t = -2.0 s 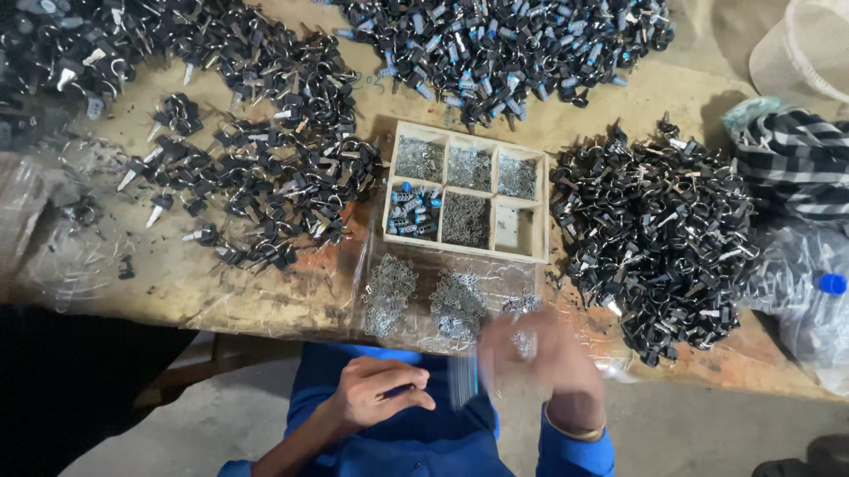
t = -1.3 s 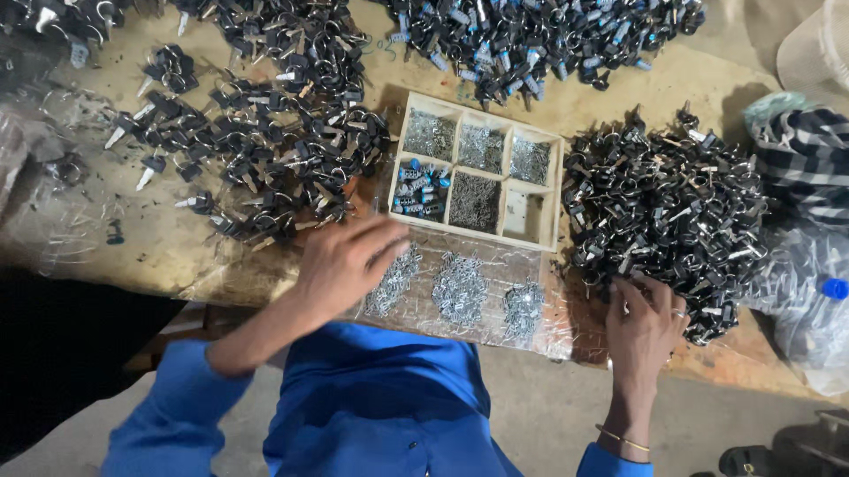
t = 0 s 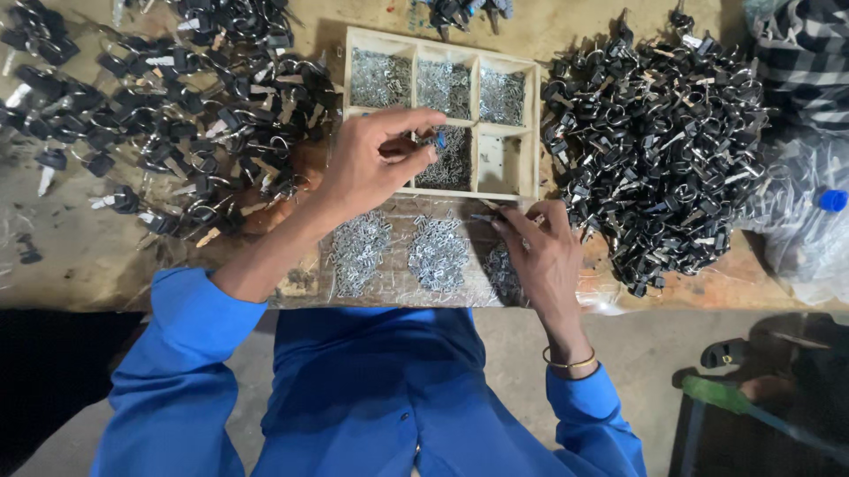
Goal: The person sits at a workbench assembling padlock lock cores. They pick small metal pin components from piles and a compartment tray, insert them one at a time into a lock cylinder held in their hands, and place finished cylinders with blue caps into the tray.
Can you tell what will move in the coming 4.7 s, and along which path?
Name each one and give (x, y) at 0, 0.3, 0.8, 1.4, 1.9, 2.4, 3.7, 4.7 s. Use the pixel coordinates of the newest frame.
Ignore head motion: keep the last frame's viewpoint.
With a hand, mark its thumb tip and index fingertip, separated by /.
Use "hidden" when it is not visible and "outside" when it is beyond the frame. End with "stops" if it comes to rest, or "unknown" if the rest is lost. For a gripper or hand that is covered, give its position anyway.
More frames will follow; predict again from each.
left hand: (431, 152)/(441, 124) (426, 147)/(431, 128) (423, 139)/(427, 117) (427, 141)/(426, 122) (427, 143)/(426, 123) (426, 144)/(426, 124) (426, 146)/(428, 126) (421, 133)/(429, 111)
right hand: (501, 226)/(509, 211) (493, 186)/(494, 170) (451, 144)/(449, 130) (454, 126)/(441, 122) (443, 128)/(435, 125) (439, 140)/(431, 125) (435, 137)/(431, 124) (452, 119)/(459, 109)

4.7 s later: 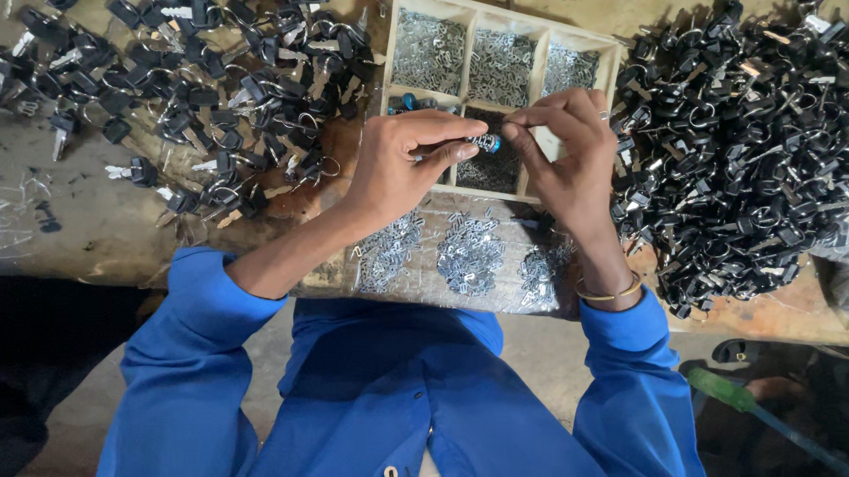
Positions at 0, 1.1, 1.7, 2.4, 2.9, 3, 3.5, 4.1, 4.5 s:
left hand: (469, 148)/(482, 124) (468, 155)/(473, 139) (467, 153)/(472, 137) (463, 151)/(471, 132) (464, 151)/(472, 134) (464, 151)/(472, 134) (469, 156)/(474, 140) (471, 159)/(477, 143) (471, 163)/(477, 147)
right hand: (508, 130)/(517, 120) (503, 140)/(509, 128) (503, 155)/(488, 137) (511, 136)/(517, 124) (504, 140)/(500, 134) (503, 141)/(497, 131) (495, 148)/(500, 134) (504, 153)/(501, 139) (504, 165)/(500, 151)

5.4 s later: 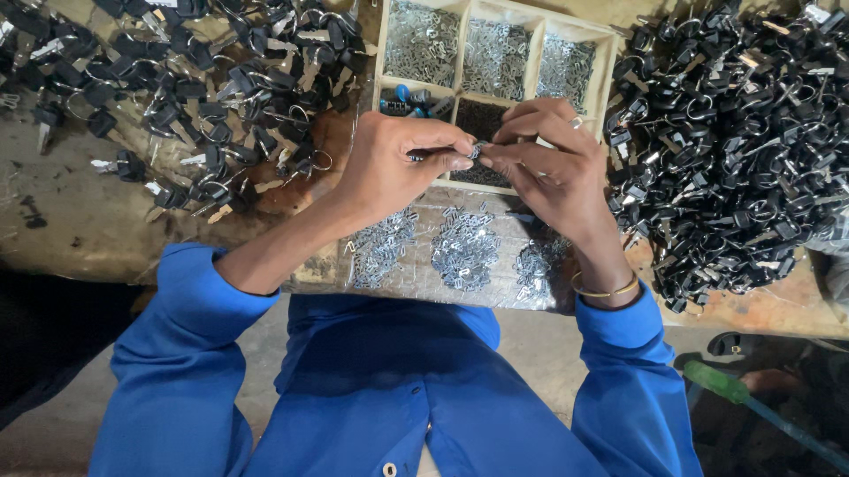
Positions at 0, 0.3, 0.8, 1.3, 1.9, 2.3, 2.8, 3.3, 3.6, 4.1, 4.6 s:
blue-capped lock cylinder: (474, 151) (476, 150) (473, 150) (479, 150) (481, 158) (479, 164) (419, 262) (409, 315) (422, 316) (429, 314) (433, 315)
left hand: (463, 158)/(469, 145) (465, 158)/(469, 145) (463, 157)/(471, 144) (464, 156)/(470, 140) (464, 163)/(471, 147) (464, 165)/(470, 151) (407, 269)/(408, 249) (400, 327)/(401, 306) (416, 328)/(414, 309) (424, 327)/(420, 307) (424, 327)/(423, 313)
right hand: (488, 163)/(486, 149) (493, 153)/(490, 139) (485, 157)/(488, 138) (509, 137)/(507, 116) (525, 142)/(524, 130) (556, 186)/(566, 180) (493, 319)/(521, 331) (463, 325)/(477, 312) (465, 341)/(468, 338) (462, 324)/(465, 320) (440, 328)/(453, 325)

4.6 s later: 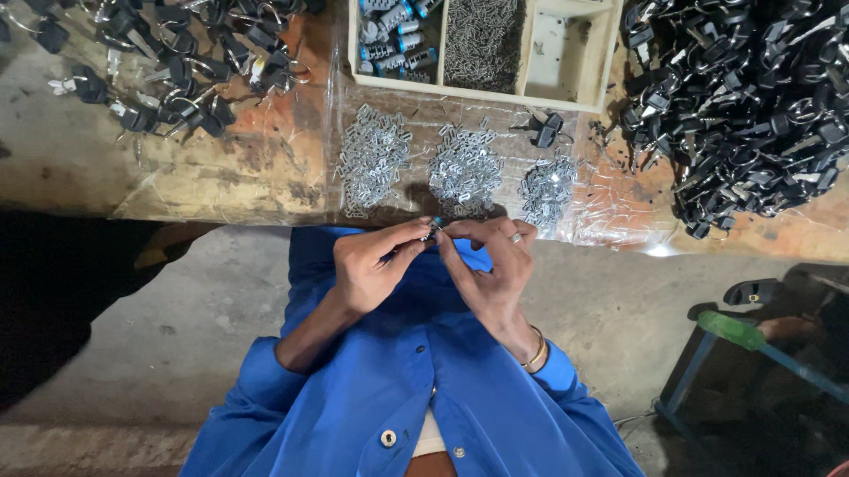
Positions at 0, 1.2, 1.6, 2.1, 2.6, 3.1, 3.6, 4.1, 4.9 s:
blue-capped lock cylinder: (432, 227) (430, 225) (430, 225) (381, 220) (431, 227) (427, 233) (414, 226) (434, 228) (452, 242)
left hand: (423, 241)/(421, 224) (427, 239)/(417, 220) (422, 242)/(419, 226) (373, 236)/(367, 220) (423, 243)/(417, 223) (417, 245)/(412, 230) (407, 241)/(399, 222) (422, 241)/(422, 224) (435, 259)/(439, 248)
right hand: (440, 238)/(453, 232) (452, 232)/(458, 229) (434, 240)/(442, 234) (417, 242)/(413, 231) (442, 236)/(456, 225) (444, 234)/(451, 217) (438, 240)/(442, 230) (458, 239)/(459, 238) (453, 261)/(465, 256)

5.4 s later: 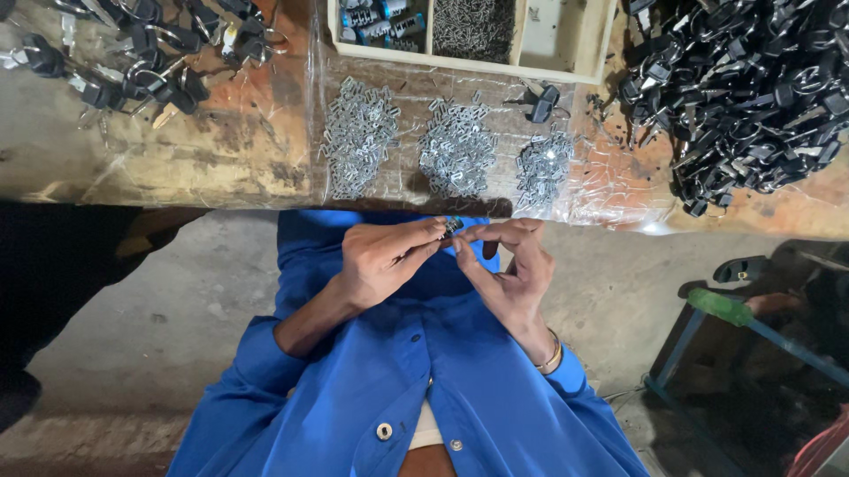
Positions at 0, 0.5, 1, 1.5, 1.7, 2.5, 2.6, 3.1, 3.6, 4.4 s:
blue-capped lock cylinder: (450, 228) (453, 239) (433, 217) (438, 215) (442, 217) (436, 219) (434, 218) (429, 214) (430, 211) (432, 230)
left hand: (437, 242)/(436, 228) (441, 253)/(440, 239) (420, 230)/(418, 215) (432, 231)/(426, 212) (430, 231)/(427, 212) (423, 231)/(420, 215) (420, 229)/(418, 214) (419, 226)/(417, 210) (425, 226)/(416, 208) (423, 247)/(421, 220)
right hand: (458, 242)/(480, 234) (496, 226)/(504, 207) (501, 221)/(508, 215) (452, 236)/(454, 230) (444, 229)/(461, 217) (499, 227)/(510, 219) (501, 222)/(514, 212) (500, 224)/(515, 208) (470, 235)/(466, 228) (440, 241)/(442, 214)

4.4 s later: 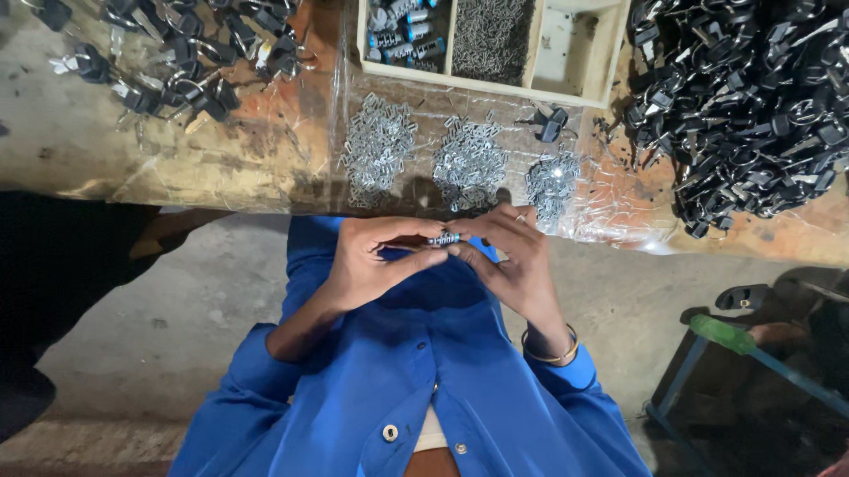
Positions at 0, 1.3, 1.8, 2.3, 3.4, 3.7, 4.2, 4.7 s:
blue-capped lock cylinder: (444, 240) (425, 217) (421, 233) hidden hidden hidden hidden hidden
black-headed keys on ring: (550, 123) (476, 220) (443, 236) hidden hidden hidden hidden hidden
black-headed keys on ring: hidden hidden hidden hidden hidden hidden (668, 138) (660, 123)
left hand: (435, 257)/(434, 230) (419, 218)/(371, 223) (405, 235)/(359, 240) (425, 294)/(400, 272) (433, 45)/(421, 26) (436, 30)/(426, 15) (478, 22)/outside (481, 31)/(483, 5)
right hand: (451, 251)/(455, 225) (471, 230)/(479, 215) (437, 246)/(434, 246) (654, 88)/(684, 38) (669, 162)/(681, 142) (679, 153)/(692, 118) (687, 142)/(692, 126) (695, 107)/(684, 107)

